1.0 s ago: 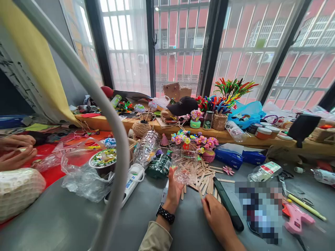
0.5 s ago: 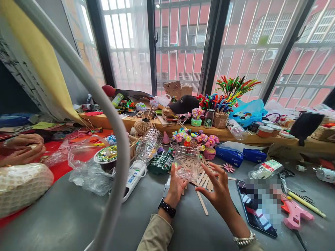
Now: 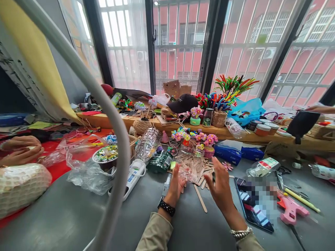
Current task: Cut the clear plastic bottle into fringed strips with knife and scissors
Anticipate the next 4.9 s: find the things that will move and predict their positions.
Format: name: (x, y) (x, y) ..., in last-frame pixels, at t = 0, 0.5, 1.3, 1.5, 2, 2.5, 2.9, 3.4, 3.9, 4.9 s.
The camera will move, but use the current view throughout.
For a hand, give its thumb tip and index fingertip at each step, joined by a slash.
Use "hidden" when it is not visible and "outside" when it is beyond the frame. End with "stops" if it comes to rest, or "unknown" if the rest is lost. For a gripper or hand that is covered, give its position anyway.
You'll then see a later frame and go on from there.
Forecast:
clear plastic bottle: (191, 166) (188, 163) (181, 162) (181, 161) (183, 162) (188, 169) (192, 174) (195, 174) (196, 173) (192, 180)
dark green utility knife: (214, 177) (221, 187) (212, 190) (214, 185) (213, 185) (228, 174) (215, 168) (216, 169) (217, 170) (216, 167)
left hand: (177, 163)/(182, 164) (179, 165)/(177, 167) (170, 165)/(173, 167) stops
right hand: (203, 177)/(212, 160) (222, 188)/(220, 179) (210, 178)/(206, 178) (210, 181)/(206, 178) (210, 184)/(207, 182) (216, 172)/(219, 169) (205, 165)/(210, 162) (209, 166)/(210, 163) (211, 164)/(210, 163) (206, 167)/(209, 159)

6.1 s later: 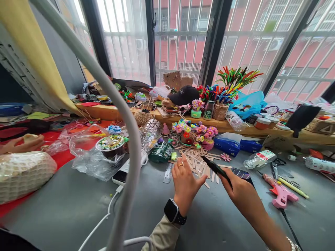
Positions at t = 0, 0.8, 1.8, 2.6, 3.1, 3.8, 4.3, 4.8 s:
clear plastic bottle: (192, 176) (194, 176) (197, 184) (194, 183) (196, 185) stops
dark green utility knife: (218, 172) (216, 169) (242, 185) (233, 197) (228, 197) (227, 195) (228, 196) (225, 195)
left hand: (206, 174)/(186, 155) (203, 175)/(186, 155) (210, 190)/(191, 165) (202, 193)/(188, 167) (202, 196)/(187, 169) (199, 192)/(188, 170) (199, 194)/(189, 172) (200, 195)/(190, 173)
right hand: (219, 176)/(217, 173) (222, 175)/(221, 175) (232, 176)/(233, 184) (225, 191)/(225, 196) (227, 203)/(223, 199) (229, 203)/(227, 200) (232, 205)/(231, 204) (229, 205)/(229, 206)

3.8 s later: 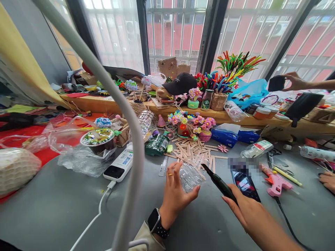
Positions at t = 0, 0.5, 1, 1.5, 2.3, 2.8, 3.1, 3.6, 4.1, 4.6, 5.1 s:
clear plastic bottle: (192, 178) (192, 180) (193, 180) (190, 179) (185, 173) (184, 173) (185, 172) (185, 171) (185, 171) (189, 172) (189, 172)
dark green utility knife: (222, 187) (224, 188) (221, 187) (223, 215) (248, 174) (277, 182) (260, 179) (229, 174) (224, 175) (220, 174) (214, 171)
left hand: (195, 185)/(183, 164) (195, 187)/(184, 166) (196, 188)/(186, 166) (194, 186)/(184, 166) (187, 177)/(180, 158) (184, 175)/(177, 159) (184, 174)/(177, 158) (189, 175)/(185, 154) (192, 178)/(189, 158) (196, 178)/(192, 157) (196, 178)/(192, 159)
right hand: (224, 195)/(223, 191) (228, 197)/(226, 195) (225, 196)/(224, 197) (233, 218)/(232, 219) (248, 181)/(245, 180) (277, 189)/(276, 192) unknown

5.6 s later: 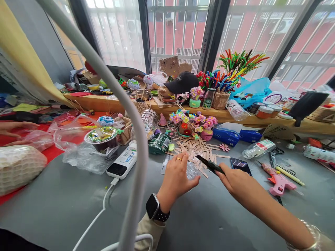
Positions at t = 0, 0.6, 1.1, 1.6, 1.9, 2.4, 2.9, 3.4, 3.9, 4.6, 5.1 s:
clear plastic bottle: (190, 171) (191, 172) (191, 172) (191, 172) (193, 173) (191, 172) (191, 172) (191, 172) (194, 173) (187, 177) (188, 166)
dark green utility knife: (214, 167) (214, 168) (208, 165) (212, 167) (210, 164) (219, 170) (212, 168) (212, 167) (215, 171) (218, 166) (203, 163)
left hand: (198, 177)/(191, 156) (199, 178)/(190, 156) (198, 178)/(191, 157) (199, 178)/(191, 157) (200, 179)/(192, 158) (198, 178)/(191, 157) (199, 177)/(191, 157) (198, 177)/(190, 157) (199, 177)/(191, 157) (187, 162)/(180, 158) (199, 172)/(181, 151)
right hand: (220, 172)/(220, 175) (220, 173)/(221, 176) (214, 170)/(215, 172) (218, 172)/(220, 175) (213, 167)/(214, 169) (226, 175)/(227, 180) (218, 173)/(220, 176) (218, 173)/(219, 176) (221, 178)/(222, 181) (221, 171)/(221, 179) (206, 167)/(202, 165)

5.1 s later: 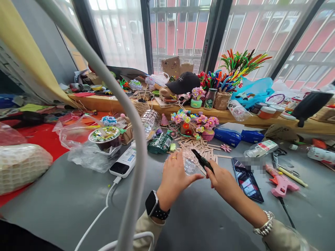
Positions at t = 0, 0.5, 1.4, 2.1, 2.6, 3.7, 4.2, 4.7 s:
dark green utility knife: (204, 163) (206, 163) (209, 165) (207, 163) (206, 163) (210, 168) (204, 163) (209, 167)
left hand: (199, 172)/(182, 151) (195, 173)/(182, 152) (196, 175)/(183, 153) (196, 175)/(183, 152) (196, 175)/(183, 153) (196, 177)/(184, 154) stops
right hand: (207, 167)/(203, 164) (211, 168)/(207, 165) (213, 169)/(209, 168) (211, 168)/(208, 165) (211, 169)/(210, 168) (213, 171)/(211, 171) (212, 170)/(209, 170) (215, 173)/(212, 172)

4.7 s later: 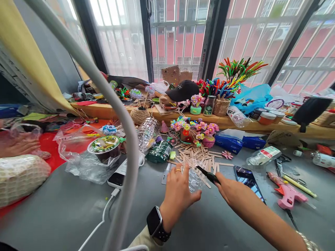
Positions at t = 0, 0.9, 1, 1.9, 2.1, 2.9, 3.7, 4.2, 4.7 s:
clear plastic bottle: (193, 181) (193, 180) (193, 180) (193, 180) (193, 180) (193, 179) (191, 178) (193, 190) (190, 186)
dark green utility knife: (211, 176) (213, 176) (215, 178) (214, 175) (214, 174) (211, 173) (219, 181) (218, 174) (215, 179)
left hand: (198, 190)/(187, 164) (199, 191)/(187, 164) (199, 191)/(187, 164) (199, 190)/(187, 163) (198, 189)/(187, 163) (198, 189)/(186, 163) (198, 187)/(185, 163) (194, 180)/(182, 171) (192, 171)/(185, 166)
right hand: (217, 183)/(214, 181) (222, 185)/(218, 183) (223, 186)/(220, 185) (221, 183)/(219, 182) (220, 180)/(218, 178) (218, 180)/(216, 179) (226, 187)/(224, 187) (223, 178)/(219, 177) (220, 184)/(217, 184)

